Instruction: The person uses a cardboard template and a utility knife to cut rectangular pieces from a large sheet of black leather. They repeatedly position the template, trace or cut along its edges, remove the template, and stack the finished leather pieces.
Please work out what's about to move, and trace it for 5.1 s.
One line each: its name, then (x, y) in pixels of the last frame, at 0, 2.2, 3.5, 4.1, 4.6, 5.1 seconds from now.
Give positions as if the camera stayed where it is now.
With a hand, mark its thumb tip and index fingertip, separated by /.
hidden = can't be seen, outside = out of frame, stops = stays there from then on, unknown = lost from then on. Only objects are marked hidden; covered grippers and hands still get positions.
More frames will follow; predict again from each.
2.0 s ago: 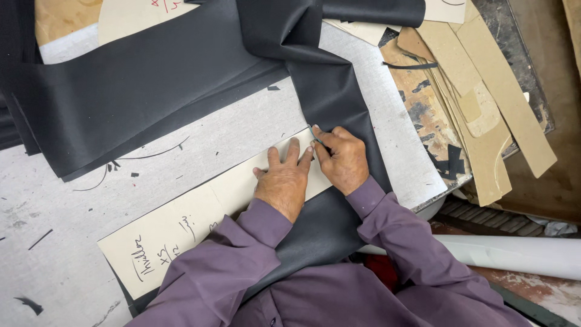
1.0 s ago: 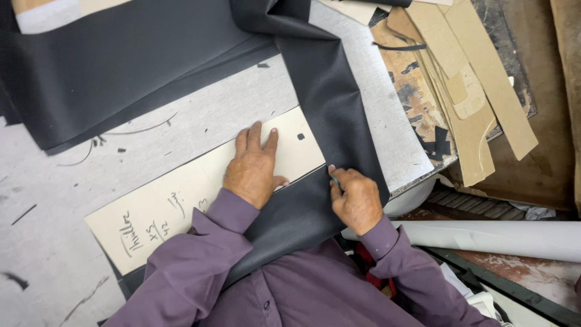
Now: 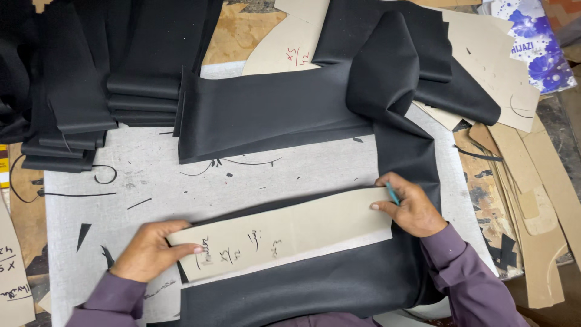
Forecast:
rectangular cardboard template: (281, 234) (251, 121) stops
teal utility knife: (392, 193) (445, 208) hidden (459, 263) (458, 266) (455, 212)
large black leather sheet: (300, 286) (299, 287) (316, 252) (293, 255) (285, 254) (258, 270)
rectangular black leather piece: (272, 205) (259, 88) stops
left hand: (200, 240)/(200, 226) outside (219, 316)/(207, 324) (143, 279)/(135, 280) (150, 248)/(120, 249) (122, 261)/(101, 275)
right hand: (370, 204)/(373, 188) (432, 199)/(445, 208) (450, 176)/(460, 173) (423, 263)/(457, 259) (432, 257)/(453, 263) (431, 210)/(429, 199)

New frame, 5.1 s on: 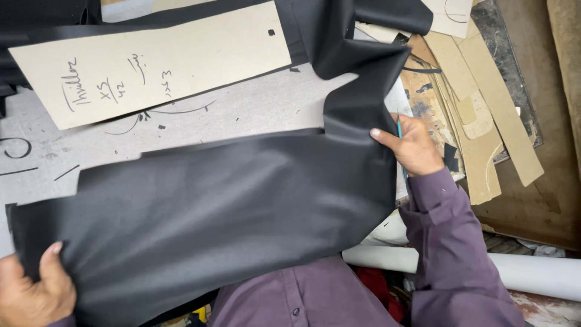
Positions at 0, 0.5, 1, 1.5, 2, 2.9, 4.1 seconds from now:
teal utility knife: (399, 130) (390, 153) (381, 95) (394, 134) (397, 118) (328, 146) (404, 115)
large black leather sheet: (213, 218) (220, 225) (222, 216) (259, 217) (261, 208) (267, 208) (229, 213)
black leather offcut: hidden hidden hidden hidden hidden (341, 81) (337, 59)
left hand: (70, 237)/(50, 254) (60, 254)/(38, 271) (299, 185)/(306, 158) (304, 173)/(347, 110) (338, 130)/(330, 108) (335, 101)/(318, 97) (324, 134)/(335, 126)
right hand: (378, 132)/(376, 123) (362, 122)/(365, 92) (349, 119)/(369, 109) (381, 140)/(385, 124) (369, 131)/(361, 101) (345, 148)/(330, 137) (376, 132)/(378, 98)

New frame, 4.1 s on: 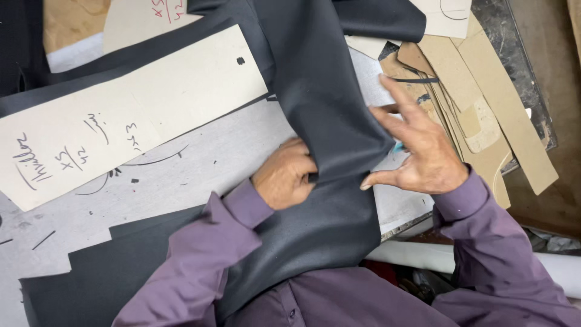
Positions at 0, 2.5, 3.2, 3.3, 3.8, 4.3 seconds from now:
teal utility knife: (397, 145) outside (329, 222) (338, 222) (446, 83) (376, 182)
black leather offcut: (318, 86) outside (277, 136) (276, 131) (294, 127) (290, 121)
right hand: (367, 162)/(367, 128) outside (318, 231)/(321, 190) (323, 215)/(323, 191) (402, 85)/(402, 81) (365, 192)/(363, 160)

